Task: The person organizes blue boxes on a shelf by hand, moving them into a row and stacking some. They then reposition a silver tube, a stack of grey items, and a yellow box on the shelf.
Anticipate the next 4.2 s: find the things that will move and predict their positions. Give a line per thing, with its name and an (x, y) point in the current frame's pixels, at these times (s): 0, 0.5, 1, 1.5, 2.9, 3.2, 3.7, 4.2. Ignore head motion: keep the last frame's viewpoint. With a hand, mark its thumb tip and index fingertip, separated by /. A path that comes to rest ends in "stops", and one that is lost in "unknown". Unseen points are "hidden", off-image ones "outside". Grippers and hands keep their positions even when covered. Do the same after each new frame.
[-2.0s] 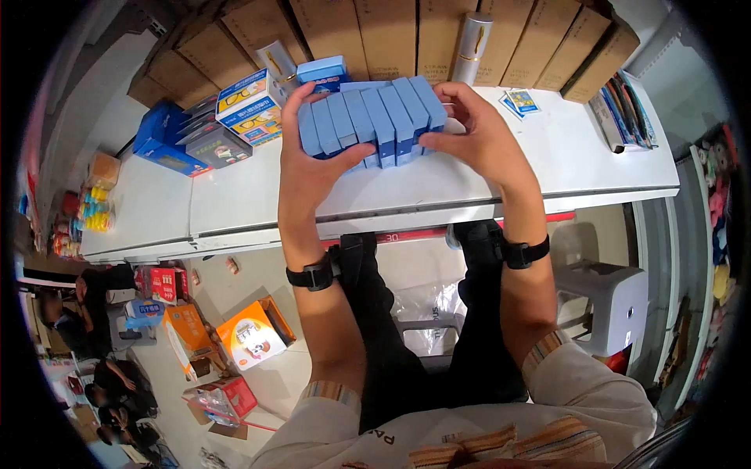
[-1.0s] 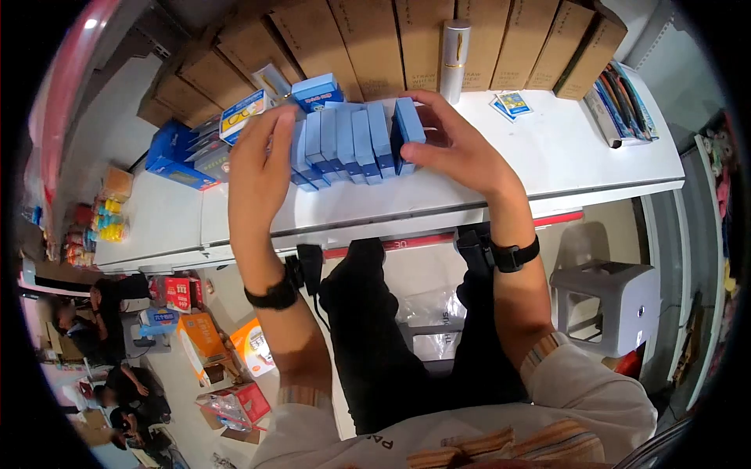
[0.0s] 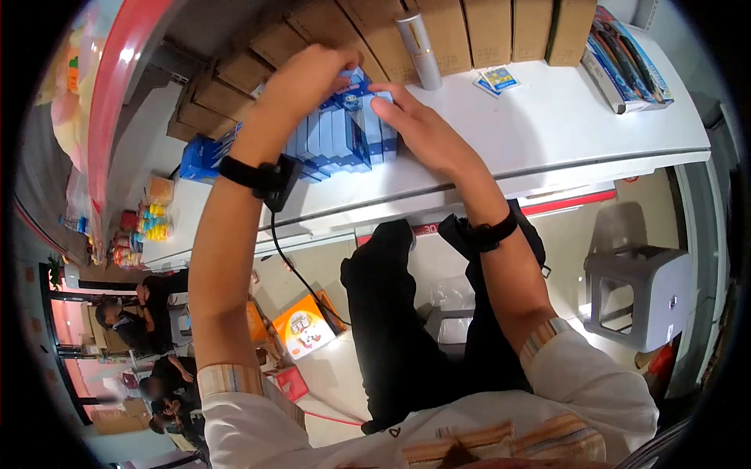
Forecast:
small blue box: (372, 129) (376, 132) (365, 123) (354, 131) hidden (359, 134) stops
small blue box: (387, 124) (390, 126) (382, 120) (370, 126) (390, 101) (396, 98) (388, 96) (379, 82)
left hand: (347, 80)/(350, 64) (344, 79)/(350, 64) (337, 78)/(344, 64) (339, 80)/(349, 65) (359, 149)/(332, 104) (293, 129)/(272, 117) (259, 167)/(265, 161) (269, 167)/(270, 162)
right hand: (374, 103)/(376, 91) (372, 106)/(378, 92) (360, 152)/(372, 91) (369, 162)/(368, 103) (391, 123)/(402, 105) (383, 129)/(407, 113) (381, 128)/(402, 115) (368, 109)/(393, 109)

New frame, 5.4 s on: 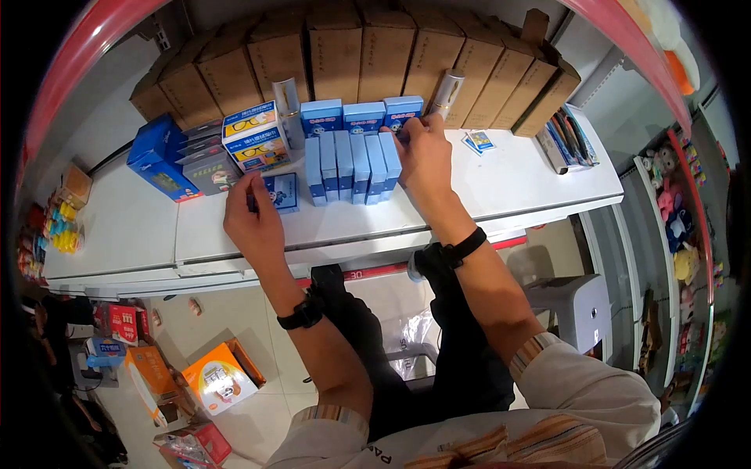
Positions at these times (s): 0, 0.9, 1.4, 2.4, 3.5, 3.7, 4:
small blue box: (391, 163) (391, 163) (391, 163) (391, 163) (407, 154) (422, 154) (417, 141)
left hand: (256, 180)/(254, 174) (259, 174)/(263, 163) (385, 86)/(376, 119) (369, 87)/(353, 110) (371, 177)/(351, 130) (346, 174)/(322, 147) (317, 161)/(310, 149)
right hand: (387, 132)/(407, 129) (394, 137)/(401, 139) (409, 145)/(403, 134) (406, 153)/(405, 146) (402, 189)/(406, 135) (415, 183)/(423, 134) (408, 171)/(425, 122)

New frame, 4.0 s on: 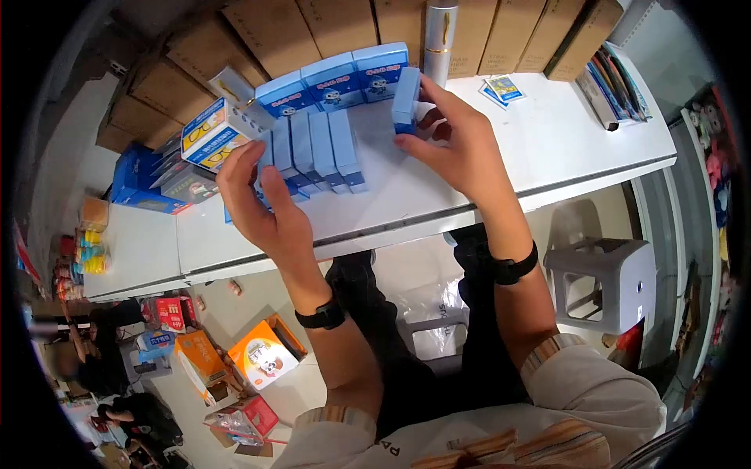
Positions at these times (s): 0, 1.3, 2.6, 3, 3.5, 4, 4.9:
small blue box: (231, 211) (231, 211) (231, 211) (231, 211) (231, 211) (231, 211) (253, 194)
small blue box: (406, 103) (436, 107) (425, 85) (425, 81) (420, 77) stops
left hand: (266, 164)/(259, 148) (265, 158)/(266, 144) (268, 158)/(271, 143) (267, 158)/(271, 144) (269, 158)/(271, 143) (257, 163)/(253, 143) (255, 197)/(229, 201)
right hand: (400, 145)/(414, 75) (435, 116)/(449, 77) (429, 116)/(423, 72) (439, 112)/(430, 71) (436, 115)/(425, 69) (441, 111)/(449, 68) (358, 193)/(356, 134)

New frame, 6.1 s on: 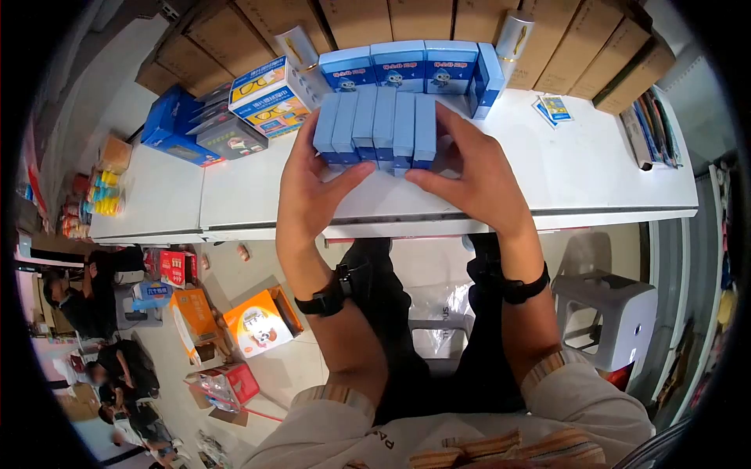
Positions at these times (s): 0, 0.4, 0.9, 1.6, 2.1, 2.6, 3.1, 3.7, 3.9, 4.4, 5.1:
small blue box: (327, 128) (353, 134) (356, 129) (350, 104) (356, 75) (359, 71) (348, 69) (346, 80) stops
small blue box: (345, 127) (374, 131) (380, 129) (371, 108) (366, 85) (363, 83) (352, 84) (346, 85) (345, 84) (371, 82) (394, 73)
small blue box: (365, 122) (396, 130) (403, 127) (392, 119) (378, 98) (366, 99) (356, 99) (350, 100) (349, 98) (368, 103) (397, 93)
small blue box: (384, 123) (416, 134) (423, 130) (425, 135) (394, 129) (375, 131) (362, 134) (351, 135) (350, 135) (377, 136) (400, 130)
small blue box: (404, 129) (435, 141) (444, 136) (446, 139) (414, 133) (395, 135) (381, 137) (371, 137) (370, 136) (398, 139) (421, 135)
small blue box: (425, 131) (455, 147) (463, 144) (465, 148) (435, 139) (414, 140) (402, 141) (392, 141) (392, 140) (418, 147) (441, 143)
left hand: (371, 167)/(328, 111) (392, 169)/(357, 113) (410, 163)/(364, 112) (381, 151)/(331, 97) (373, 136)/(330, 84) (360, 143)/(328, 92) (349, 144)/(319, 93) (351, 141)/(317, 93) (347, 144)/(314, 92) (364, 133)/(341, 101) (383, 128)/(367, 91)
right hand: (415, 179)/(427, 104) (407, 185)/(445, 88) (421, 173)/(449, 95) (424, 179)/(448, 100) (401, 174)/(423, 97) (382, 176)/(402, 99) (369, 179)/(385, 99) (365, 177)/(380, 100) (365, 178)/(378, 98) (384, 182)/(406, 106) (403, 179)/(423, 103)

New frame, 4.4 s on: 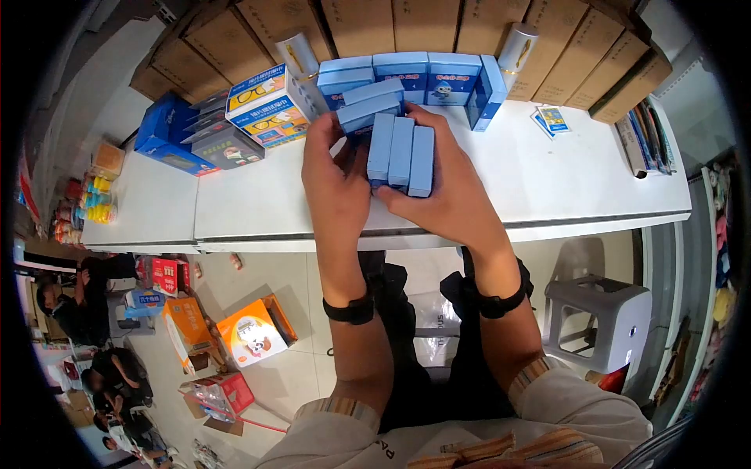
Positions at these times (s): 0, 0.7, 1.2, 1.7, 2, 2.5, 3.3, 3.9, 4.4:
small blue box: (373, 93) (401, 81) stops
small blue box: (371, 115) (402, 105) (438, 98) (462, 86) stops
small blue box: (380, 149) (407, 143) (439, 140) (456, 130) (451, 129) (441, 134) (399, 133) (440, 110) (461, 99)
small blue box: (401, 152) (430, 148) (460, 154) (487, 155) (487, 152) (475, 147) (450, 155) (476, 161) (486, 157)
small blue box: (421, 161) (444, 157) (472, 166) (486, 169) (483, 165) (477, 160) (473, 162) (501, 166) (498, 165)
left hand: (365, 145)/(342, 112) (384, 140)/(369, 102) (409, 135)/(398, 105) (422, 127)/(415, 99) (416, 133)/(424, 108) (409, 133)/(401, 105) (400, 166)/(384, 123) (419, 134)/(398, 100) (430, 127)/(421, 108)
right hand: (387, 196)/(408, 119) (406, 193)/(426, 116) (432, 196)/(457, 127) (448, 194)/(479, 122) (448, 192)/(475, 123) (439, 188)/(468, 115) (432, 199)/(443, 123) (461, 202)/(471, 129) (464, 199)/(472, 126)

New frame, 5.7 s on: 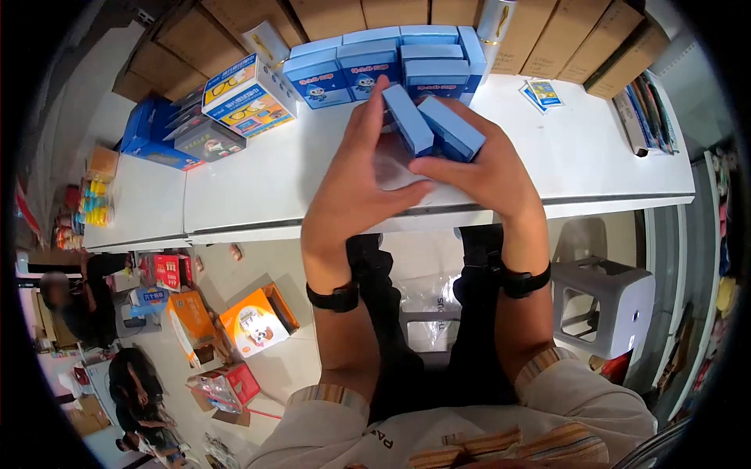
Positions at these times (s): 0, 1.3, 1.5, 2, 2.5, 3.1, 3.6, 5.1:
small blue box: (407, 121) (367, 83) stops
small blue box: (451, 130) (442, 130) (439, 128) (439, 125) (415, 141) (371, 128) (323, 103) (319, 92)
left hand: (427, 180)/(384, 80) (353, 115)/(330, 84) (361, 115)/(337, 84) (398, 135)/(383, 110) (411, 149)/(382, 96) (361, 135)/(348, 100) (320, 116)/(289, 89) (364, 98)/(306, 77)
right hand: (414, 164)/(419, 111) (435, 148)/(440, 108) (431, 146)/(442, 119) (418, 154)/(438, 131) (399, 197)/(429, 148) (412, 149)/(421, 129) (422, 130)/(426, 87) (426, 128)/(427, 83)

